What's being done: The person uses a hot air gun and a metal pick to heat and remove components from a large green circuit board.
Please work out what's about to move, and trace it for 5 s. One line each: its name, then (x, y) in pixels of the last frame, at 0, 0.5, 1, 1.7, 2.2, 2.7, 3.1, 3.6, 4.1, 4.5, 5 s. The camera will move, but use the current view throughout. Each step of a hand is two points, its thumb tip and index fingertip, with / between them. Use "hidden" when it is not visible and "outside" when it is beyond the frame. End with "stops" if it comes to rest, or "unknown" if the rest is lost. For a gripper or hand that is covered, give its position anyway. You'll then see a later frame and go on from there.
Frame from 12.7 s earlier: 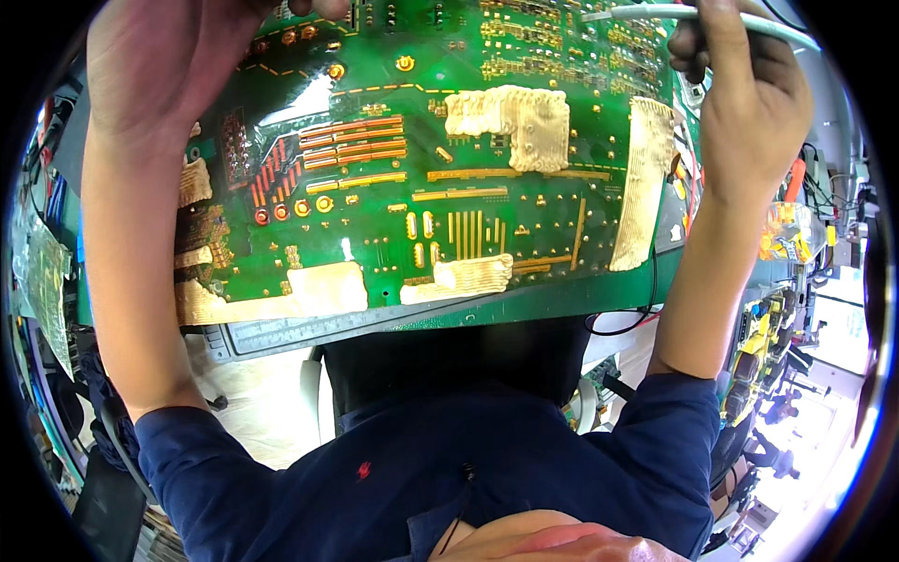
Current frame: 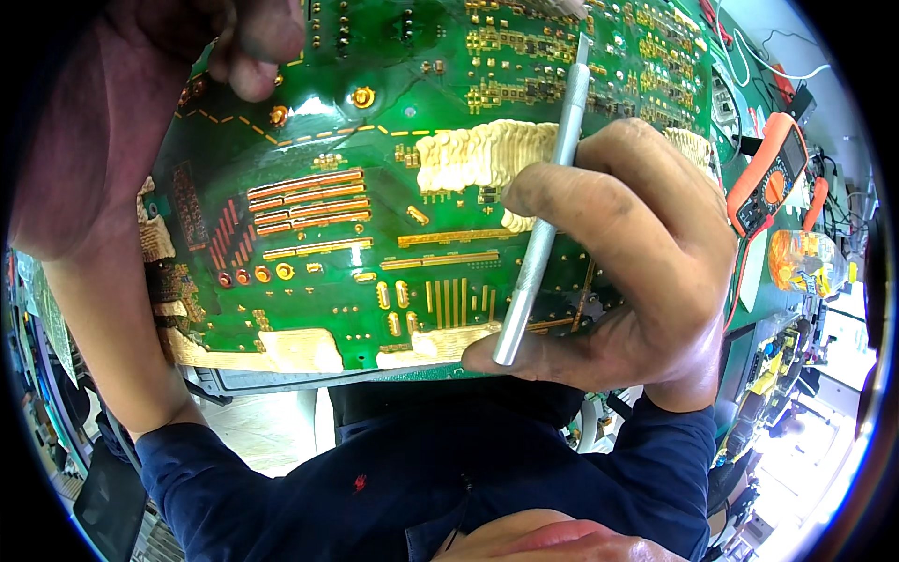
silver metal pick (craft knife): (553, 197) (562, 200) (602, 207) (768, 10) outside outside (602, 7) (600, 9) (598, 11) (595, 24) (575, 20)
right hand: (478, 337)/(524, 187) (478, 343)/(537, 182) (499, 383)/(581, 142) unknown

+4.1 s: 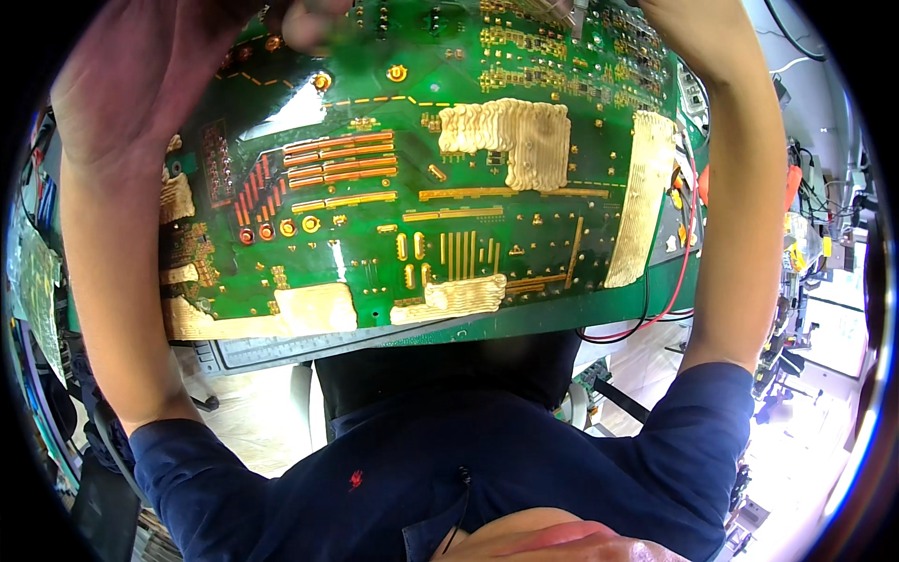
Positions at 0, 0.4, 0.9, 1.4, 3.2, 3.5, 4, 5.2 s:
silver metal pick (craft knife): (579, 14) (576, 25) (560, 22) (588, 27) (734, 50) (727, 64) (724, 57) (713, 43)
right hand: outside outside outside outside (743, 60)/(726, 27) (732, 56)/(714, 27) (723, 54)/(708, 28) (708, 50)/(697, 31)

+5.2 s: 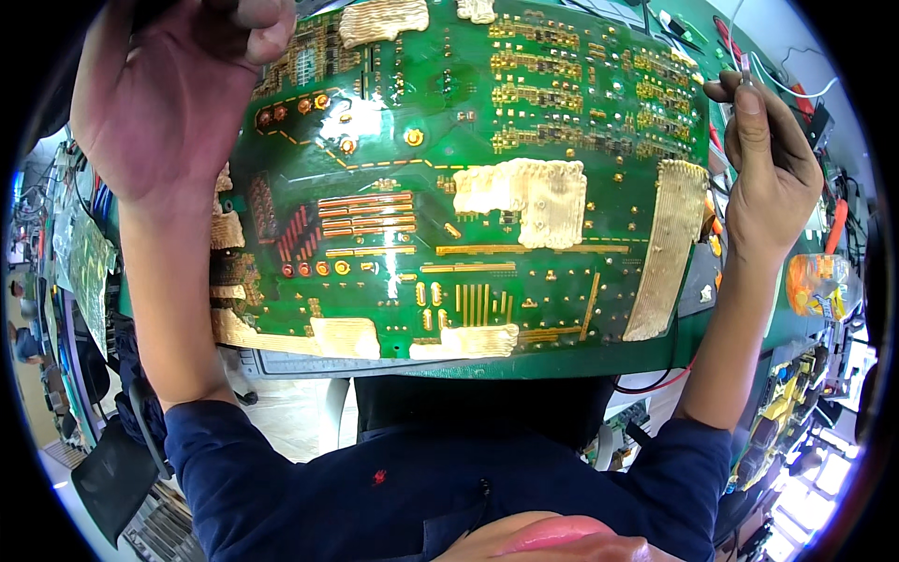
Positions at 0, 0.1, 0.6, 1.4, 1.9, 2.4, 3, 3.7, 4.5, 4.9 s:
silver metal pick (craft knife): (746, 76) (743, 73) (668, 116) (649, 105) (641, 104) (642, 109) (638, 96) (638, 99) (638, 101) (755, 90)
hot air gun: (152, 10) (148, 11) (561, 27) hidden hidden hidden hidden hidden (591, 34) (579, 34)
right hand: (740, 85)/(730, 63) (740, 84)/(730, 58) (689, 136)/(683, 101) (680, 125)/(665, 95) (680, 126)/(659, 96) (663, 118)/(642, 91) (688, 119)/(665, 89) (663, 113)/(652, 88) (667, 117)/(650, 91) (763, 115)/(768, 68)

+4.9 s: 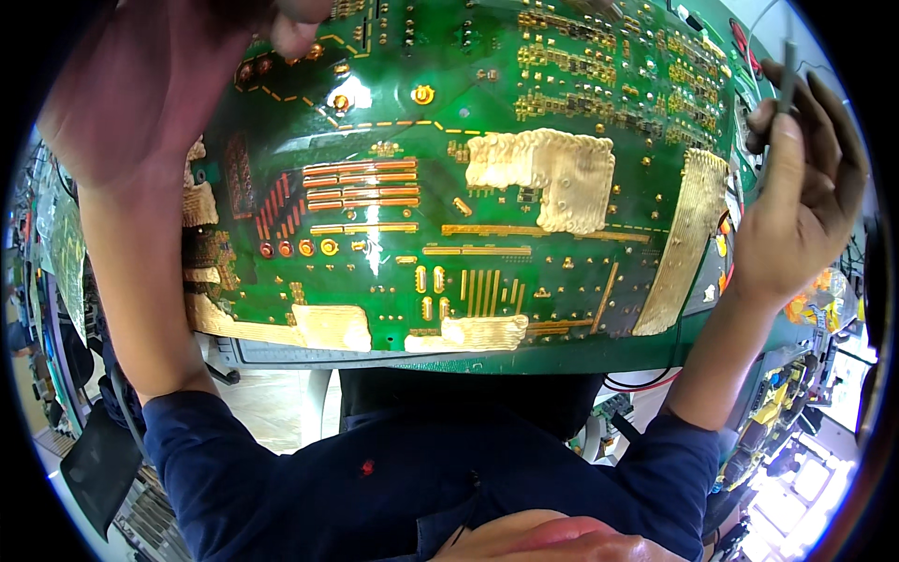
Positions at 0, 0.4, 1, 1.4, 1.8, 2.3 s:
silver metal pick (craft knife): (784, 96) (812, 147) (733, 74) (717, 38) (654, 28) (631, 29)
hot air gun: (605, 9) (589, 0) (587, 6) (590, 7) (593, 17) (593, 22)
right hand: (790, 121)/(798, 76) (812, 126)/(784, 65) (782, 86)/(736, 58) outside/(728, 21) outside outside

